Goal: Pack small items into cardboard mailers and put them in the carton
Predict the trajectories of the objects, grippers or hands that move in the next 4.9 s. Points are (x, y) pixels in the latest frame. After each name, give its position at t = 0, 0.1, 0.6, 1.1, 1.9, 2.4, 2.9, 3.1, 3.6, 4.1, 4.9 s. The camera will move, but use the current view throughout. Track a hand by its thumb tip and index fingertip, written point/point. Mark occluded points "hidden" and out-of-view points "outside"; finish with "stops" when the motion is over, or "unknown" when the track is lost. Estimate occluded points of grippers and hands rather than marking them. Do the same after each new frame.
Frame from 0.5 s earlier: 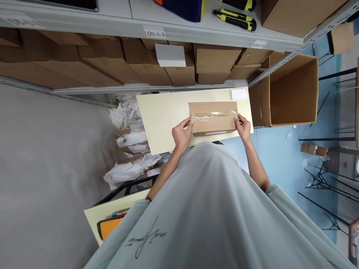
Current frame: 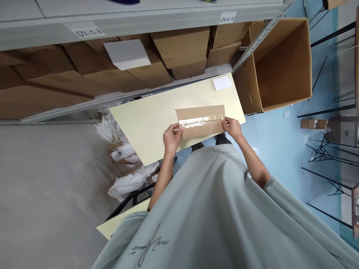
taped cardboard mailer box: (201, 122) (200, 121) (218, 111) (273, 95) (301, 62) (253, 96) (240, 103) (240, 104) (240, 103) (237, 106) (235, 106)
left hand: (182, 127)/(181, 125) (181, 127)/(179, 124) (212, 113)/(200, 109) (278, 90)/(273, 80) (317, 73)/(310, 64) (250, 98)/(244, 96) (237, 106)/(230, 105) (238, 107)/(230, 107) (239, 104)/(230, 104) (235, 107)/(228, 107) (235, 109)/(229, 109)
right hand: (222, 120)/(221, 124) (221, 120)/(221, 124) (237, 115)/(243, 119) (286, 109)/(278, 115) (308, 83)/(298, 87) (261, 95)/(260, 95) (246, 103)/(248, 101) (246, 105)/(248, 103) (246, 103)/(248, 102) (242, 106)/(243, 105) (241, 108)/(242, 107)

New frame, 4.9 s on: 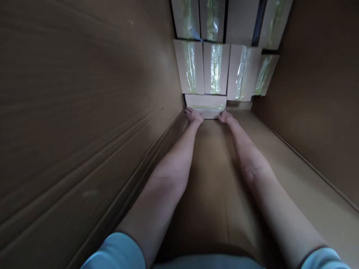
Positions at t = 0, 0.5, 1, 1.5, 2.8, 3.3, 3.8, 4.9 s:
taped cardboard mailer box: (206, 107) (206, 114) (206, 114) hidden hidden hidden hidden hidden
left hand: (201, 116)/(190, 108) (216, 185)/(220, 170) unknown
right hand: (217, 117)/(223, 113) (230, 182)/(224, 164) unknown

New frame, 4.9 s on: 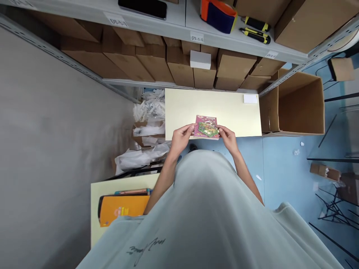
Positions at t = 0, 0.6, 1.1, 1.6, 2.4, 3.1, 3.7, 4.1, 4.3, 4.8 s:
small pink booklet: (206, 127) (205, 110) (228, 102) (229, 105) (201, 108) (207, 109) (201, 101) (204, 106) (201, 108) (178, 105)
left hand: (195, 127)/(197, 126) (201, 106)/(197, 112) (233, 98)/(229, 101) (229, 101)/(222, 106) (192, 108)/(191, 108) (208, 117)/(210, 110) (191, 104)/(189, 100) (192, 102)/(190, 98) (192, 108)/(188, 102) (172, 108)/(171, 105)
right hand: (217, 129)/(214, 127) (215, 108)/(214, 109) (233, 100)/(228, 103) (241, 100)/(234, 102) (206, 102)/(203, 103) (199, 103)/(192, 103) (208, 100)/(209, 99) (211, 99)/(211, 100) (207, 105)/(206, 106) (180, 106)/(180, 103)

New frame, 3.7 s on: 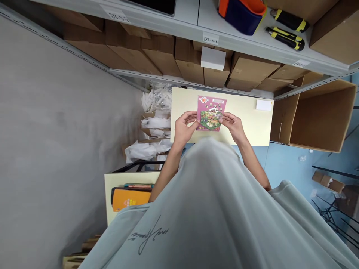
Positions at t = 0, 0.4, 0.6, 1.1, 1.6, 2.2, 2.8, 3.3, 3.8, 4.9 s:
small pink booklet: (210, 114) (212, 120) (209, 118) (186, 107) (184, 103) stops
white foam wrapping sheet: hidden hidden hidden hidden hidden hidden (150, 146) (156, 145) (144, 149) (226, 123)
left hand: (199, 120)/(197, 114) (200, 119)/(198, 114) (199, 121)/(196, 113) (179, 111)/(179, 107) (177, 116)/(178, 112) (176, 139)/(176, 137) (164, 151)/(162, 150) (165, 147)/(163, 147) (152, 155)/(151, 154) (222, 132)/(224, 126)
right hand: (218, 120)/(219, 115) (220, 119)/(221, 118) (215, 120)/(215, 117) (188, 111)/(188, 107) (189, 114)/(191, 112) (178, 124)/(178, 123) (159, 148)/(161, 147) (164, 146)/(167, 146) (144, 149)/(153, 144) (236, 124)/(237, 126)

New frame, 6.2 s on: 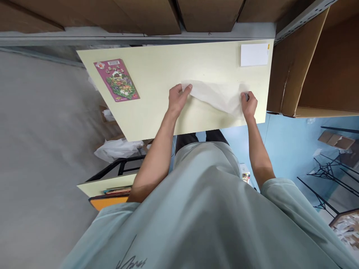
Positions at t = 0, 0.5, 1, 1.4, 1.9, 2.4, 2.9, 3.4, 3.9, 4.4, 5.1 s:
small pink booklet: (117, 81) (117, 81) (117, 81) (117, 81) (117, 81) (117, 81) (117, 81) (117, 81) (116, 80) (187, 101) (191, 102)
white foam wrapping sheet: (216, 96) (210, 98) (205, 103) (205, 102) (205, 102) (205, 102) (205, 102) (205, 102) (205, 102) (205, 102) (208, 100)
left hand: (195, 87)/(189, 89) (184, 108)/(181, 110) (200, 108)/(189, 94) (202, 108)/(194, 93) (206, 103)/(200, 90) (209, 103)/(201, 87) (206, 109)/(201, 94) (157, 98)/(147, 86) (114, 85)/(114, 94) (182, 108)/(182, 110) (178, 106)/(177, 108)
right hand: (243, 92)/(242, 97) (242, 87)/(239, 92) (235, 93)/(241, 87) (216, 107)/(219, 94) (205, 98)/(207, 86) (212, 102)/(217, 89) (208, 102)/(212, 90) (172, 101)/(173, 83) (126, 101)/(132, 93) (194, 103)/(197, 100) (199, 107)/(199, 99)

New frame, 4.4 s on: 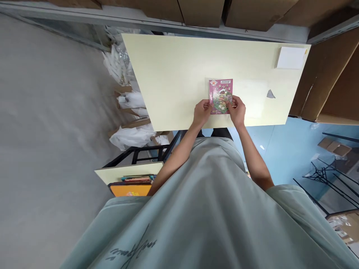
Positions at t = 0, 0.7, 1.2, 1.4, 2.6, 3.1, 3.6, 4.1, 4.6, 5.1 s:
small pink booklet: (220, 96) (221, 97) (219, 98) (224, 98) (235, 102) (242, 95) (236, 98) (235, 99) (228, 94) (213, 98)
white foam wrapping sheet: (237, 96) (238, 97) (238, 96) (242, 95) (247, 99) (247, 99) (240, 98) (237, 98) (230, 92) (213, 99)
small gray triangular scrap: (270, 94) (270, 94) (270, 94) (270, 94) (270, 94) (270, 94) (270, 94) (270, 94) (270, 94) (262, 91)
left hand: (214, 103)/(213, 104) (207, 100)/(206, 102) (210, 100)/(209, 101) (219, 102)/(221, 101) (242, 92)/(244, 86) (252, 103)/(248, 100) (241, 94)/(237, 94) (242, 92)/(235, 93) (235, 94)/(228, 95) (210, 91)/(206, 96)
right hand: (227, 98)/(227, 96) (228, 103)/(228, 95) (226, 104)/(227, 98) (227, 105)/(227, 99) (241, 108)/(241, 111) (258, 105)/(254, 107) (239, 107)/(237, 104) (241, 101)/(244, 101) (230, 106)/(233, 104) (263, 89)/(263, 94)

